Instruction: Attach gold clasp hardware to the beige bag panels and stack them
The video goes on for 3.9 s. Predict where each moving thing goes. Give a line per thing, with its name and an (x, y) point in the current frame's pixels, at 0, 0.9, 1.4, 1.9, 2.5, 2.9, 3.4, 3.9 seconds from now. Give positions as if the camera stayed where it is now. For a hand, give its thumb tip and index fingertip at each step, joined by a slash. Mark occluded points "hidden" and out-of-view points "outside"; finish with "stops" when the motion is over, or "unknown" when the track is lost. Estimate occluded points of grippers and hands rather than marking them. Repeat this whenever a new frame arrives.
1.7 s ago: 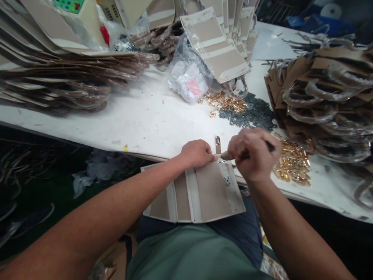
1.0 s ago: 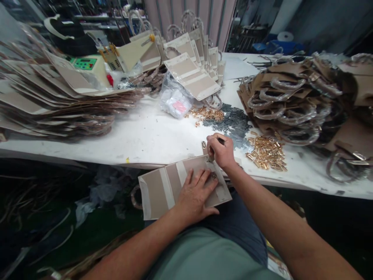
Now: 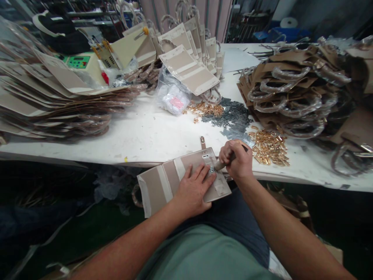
beige and brown bag panel with handles: (182, 181) (181, 183) (182, 187) (174, 186) (178, 184) (167, 190) (178, 219) (201, 192)
tape-wrapped metal hand tool: (228, 158) (210, 162) (195, 176) (207, 158) (217, 163) (275, 211) (274, 204) (249, 184)
left hand: (212, 203)/(216, 175) (210, 205)/(214, 176) (208, 208)/(211, 177) (208, 206)/(211, 178) (211, 205)/(213, 179) (187, 193)/(196, 173) (127, 199)/(141, 153) (174, 152)/(179, 146)
right hand: (229, 143)/(233, 155) (201, 151)/(208, 165) (183, 179)/(191, 179) (213, 142)/(220, 159) (211, 155)/(216, 169) (265, 194)/(261, 204) (287, 150)/(244, 162) (240, 144)/(238, 159)

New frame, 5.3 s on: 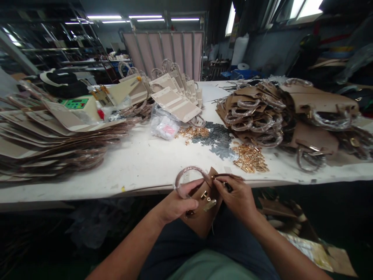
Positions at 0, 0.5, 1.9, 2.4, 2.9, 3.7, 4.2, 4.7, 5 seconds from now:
beige and brown bag panel with handles: (203, 208) (207, 219) (205, 213) (201, 206) (202, 194) (198, 187) (201, 183) (199, 187) (196, 190)
tape-wrapped metal hand tool: (227, 187) (227, 193) (237, 186) (232, 204) (229, 193) (233, 191) (233, 186) (229, 161) (228, 164)
left hand: (201, 207)/(211, 181) (208, 221)/(215, 184) (191, 189)/(206, 180) (189, 170)/(197, 174) (189, 176)/(185, 166) (184, 172)/(183, 173) (196, 178)/(198, 168) (201, 176)/(197, 164) (199, 172)/(196, 165)
right hand: (217, 181)/(214, 181) (219, 187)/(223, 194) (226, 177)/(230, 194) (221, 176)/(226, 193) (218, 166)/(220, 175) (214, 165)/(215, 176) (210, 161)/(215, 173) (210, 154)/(211, 152) (202, 175)/(196, 173)

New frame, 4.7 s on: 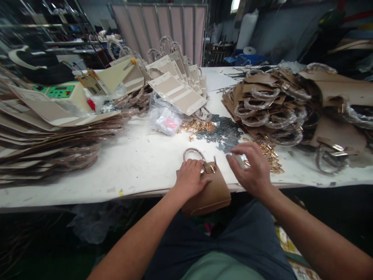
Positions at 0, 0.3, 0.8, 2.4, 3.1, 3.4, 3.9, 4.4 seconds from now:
beige and brown bag panel with handles: (207, 191) (204, 195) (204, 193) (210, 222) (214, 212) (216, 212) (213, 201) (207, 194)
left hand: (209, 178)/(204, 164) (207, 174)/(203, 165) (208, 176)/(202, 166) (229, 221)/(221, 209) (221, 198)/(217, 189) (219, 195)/(217, 186) (208, 184)/(205, 169) (208, 177)/(203, 171)
right hand: (224, 157)/(224, 153) (211, 179)/(203, 175) (218, 169)/(215, 172) (225, 208)/(214, 192) (241, 178)/(241, 188) (235, 178)/(223, 177) (223, 168)/(217, 169) (224, 162)/(224, 167)

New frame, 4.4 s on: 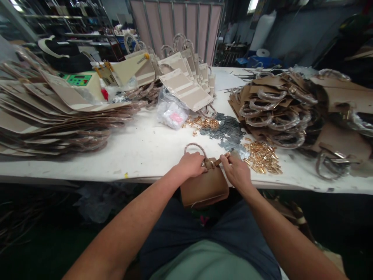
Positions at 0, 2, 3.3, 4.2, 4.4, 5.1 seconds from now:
beige and brown bag panel with handles: (204, 185) (203, 184) (203, 182) (203, 183) (203, 180) (224, 198)
tape-wrapped metal hand tool: (236, 156) (243, 154) (192, 150) (192, 151) (200, 144) (216, 213)
left hand: (206, 169)/(202, 164) (187, 172)/(190, 168) (190, 168)/(190, 167) (190, 168)/(190, 168) (189, 166)/(189, 167) (215, 201)/(207, 173)
right hand: (223, 156)/(223, 162) (241, 149)/(238, 141) (183, 137)/(189, 142) (182, 138)/(187, 143) (196, 123)/(199, 131) (211, 215)/(210, 186)

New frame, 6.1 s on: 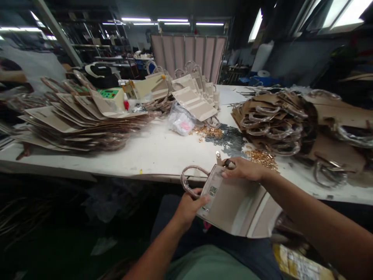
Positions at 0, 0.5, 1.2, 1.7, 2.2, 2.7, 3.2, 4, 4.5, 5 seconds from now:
beige and brown bag panel with handles: (245, 204) (236, 190) (238, 184) (235, 187) (237, 192) (242, 191) (245, 196) (238, 192) (236, 199) (231, 194)
tape-wrapped metal hand tool: (231, 165) (229, 150) (221, 165) (210, 160) (214, 164) (228, 170) (219, 170) (215, 176) (221, 177) (234, 151)
left hand: (213, 197)/(212, 193) (208, 183)/(209, 186) (209, 178)/(210, 183) (208, 179)/(209, 184) (208, 181)/(210, 185) (210, 182)/(210, 186) (197, 182)/(189, 170) (206, 178)/(210, 167) (211, 185)/(211, 171) (210, 184)/(209, 170)
right hand: (223, 175)/(223, 174) (216, 149)/(220, 150) (225, 153)/(226, 164) (200, 157)/(205, 166) (208, 157)/(214, 166) (218, 162)/(222, 169) (215, 170)/(215, 167) (215, 175)/(213, 175) (215, 180)/(214, 178) (229, 150)/(233, 152)

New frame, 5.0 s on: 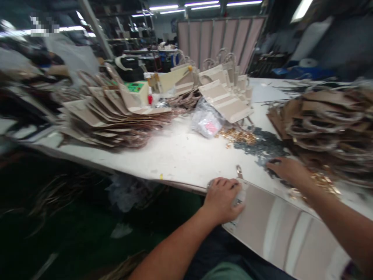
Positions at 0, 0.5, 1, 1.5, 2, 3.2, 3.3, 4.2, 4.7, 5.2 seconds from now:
beige and brown bag panel with handles: (280, 229) (275, 222) (278, 225) (279, 227) (279, 230) (285, 226) (287, 227) (279, 217) (282, 223) (280, 220)
tape-wrapped metal hand tool: (275, 163) (274, 159) (278, 158) (276, 193) (271, 195) (289, 181) (287, 177) (282, 166) (261, 173) (252, 167)
left hand: (246, 207)/(245, 187) (242, 199)/(244, 182) (243, 200)/(244, 183) (244, 199)/(244, 184) (243, 196)/(243, 182) (247, 180)/(241, 181) (247, 180)/(241, 181) (245, 179)/(240, 182) stops
right hand: (268, 162)/(273, 165) (268, 163)/(268, 160) (274, 162)/(272, 162) (254, 187)/(258, 191) (250, 187)/(257, 192) (276, 160)/(277, 173) (295, 157)/(293, 172) (272, 157)/(274, 170) (261, 159)/(265, 173) (241, 162)/(247, 173)

